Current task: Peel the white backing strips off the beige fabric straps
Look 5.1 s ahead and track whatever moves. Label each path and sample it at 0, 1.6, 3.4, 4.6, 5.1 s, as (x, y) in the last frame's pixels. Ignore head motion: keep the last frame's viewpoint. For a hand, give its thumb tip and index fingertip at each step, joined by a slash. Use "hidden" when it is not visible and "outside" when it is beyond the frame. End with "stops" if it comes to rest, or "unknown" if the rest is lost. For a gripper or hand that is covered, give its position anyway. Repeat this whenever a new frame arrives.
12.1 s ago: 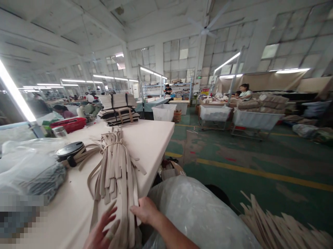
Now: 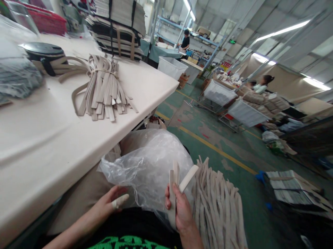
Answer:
small bunch of beige straps: (176, 192) (175, 156) (175, 175) (167, 170) (182, 174)
clear plastic bag of white strips: (151, 169) (156, 165) (175, 165) stops
right hand: (174, 184)/(167, 187) (174, 158)/(174, 160) (168, 179)/(166, 180) (161, 174)/(158, 174) (176, 173)/(170, 174)

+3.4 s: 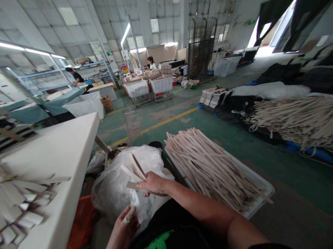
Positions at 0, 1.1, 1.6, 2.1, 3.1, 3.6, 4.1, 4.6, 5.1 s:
small bunch of beige straps: (139, 178) (134, 182) (145, 171) (149, 178) (135, 196) (133, 195) (132, 194) (129, 197) (116, 203)
white backing strip: hidden hidden (107, 187) (111, 191) (119, 199) (117, 203) (114, 204) (117, 205) (97, 206)
left hand: (136, 207)/(136, 207) (137, 205)/(140, 203) (108, 180)/(109, 185) unknown
right hand: (136, 188)/(137, 190) (131, 191)/(131, 194) (139, 176)/(139, 181) (143, 185)/(148, 195) (134, 203)/(136, 208) (135, 202)/(137, 206) (133, 201)/(136, 204) (130, 203)/(135, 206) (120, 209)/(127, 212)

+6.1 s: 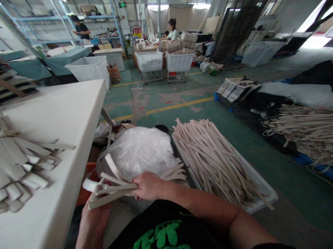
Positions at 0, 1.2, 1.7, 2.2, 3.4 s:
small bunch of beige straps: (124, 187) (132, 181) (129, 178) (136, 166) (139, 166)
white backing strip: (92, 185) (104, 182) (141, 202) (126, 186) hidden
left hand: (107, 185)/(107, 184) (113, 182)/(113, 180) (131, 190)/(132, 186) (123, 180)/(134, 184) (127, 167)/(132, 164)
right hand: (129, 197)/(134, 196) (137, 190)/(140, 193) (133, 184)/(125, 183) (137, 180)/(140, 180) (139, 176)/(143, 177)

